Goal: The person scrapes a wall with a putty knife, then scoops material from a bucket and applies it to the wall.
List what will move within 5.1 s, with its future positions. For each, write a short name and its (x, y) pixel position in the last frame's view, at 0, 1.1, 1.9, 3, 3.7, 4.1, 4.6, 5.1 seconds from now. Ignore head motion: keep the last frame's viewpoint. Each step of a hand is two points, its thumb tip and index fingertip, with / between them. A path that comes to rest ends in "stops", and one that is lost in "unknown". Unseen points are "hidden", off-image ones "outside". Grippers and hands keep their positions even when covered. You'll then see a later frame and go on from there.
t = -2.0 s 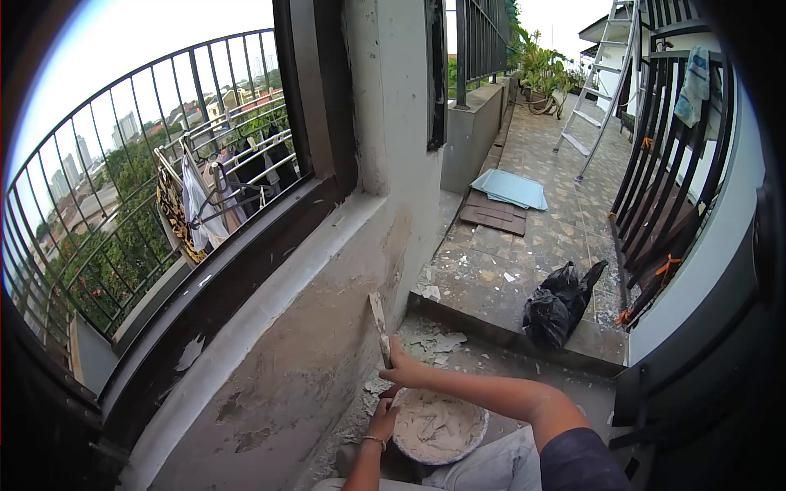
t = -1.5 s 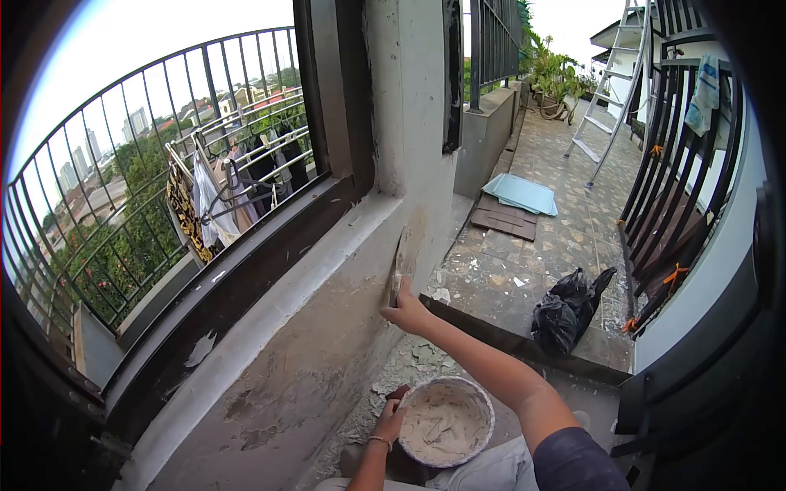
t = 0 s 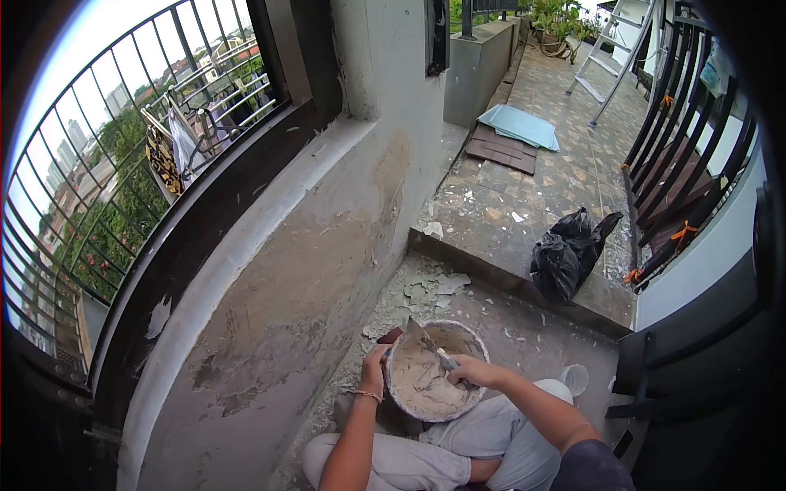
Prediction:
putty knife: (435, 350) (443, 378) (449, 346) (396, 214) (397, 223) (375, 221) (393, 188) (395, 248)
right hand: (450, 380)/(446, 375) (448, 383)/(437, 394) (475, 363)/(460, 370) (401, 250)/(416, 225) (395, 269)/(412, 239) (374, 269)/(391, 236) (393, 240)/(413, 210) (408, 292)/(417, 258)

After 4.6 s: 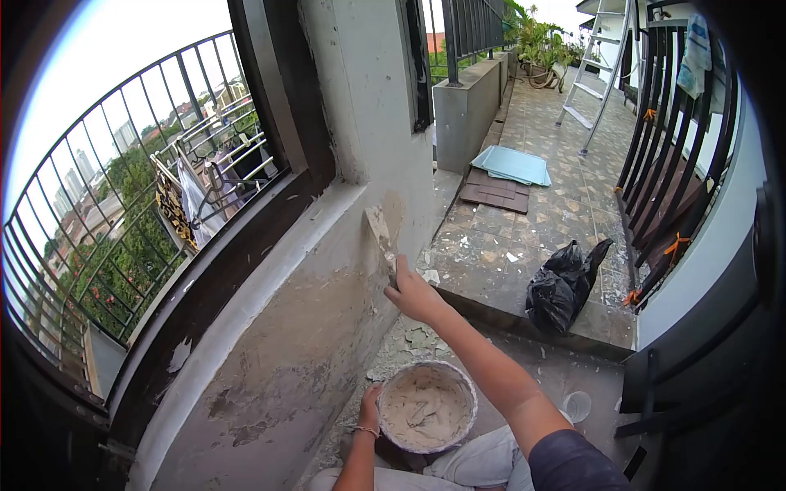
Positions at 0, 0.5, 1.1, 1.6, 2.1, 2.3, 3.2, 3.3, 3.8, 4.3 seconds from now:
putty knife: (386, 243) (390, 297) (376, 293) (388, 236) (397, 284) (402, 242) (387, 242) (376, 267) (421, 274) (397, 232)
right hand: (388, 290)/(404, 262) (403, 337)/(411, 305) (373, 335)/(389, 305) (387, 287)/(407, 255) (403, 328)/(416, 296) (394, 289)/(417, 256) (384, 294)/(404, 257) (376, 316)/(392, 278) (425, 321)/(434, 285) (399, 278)/(412, 244)

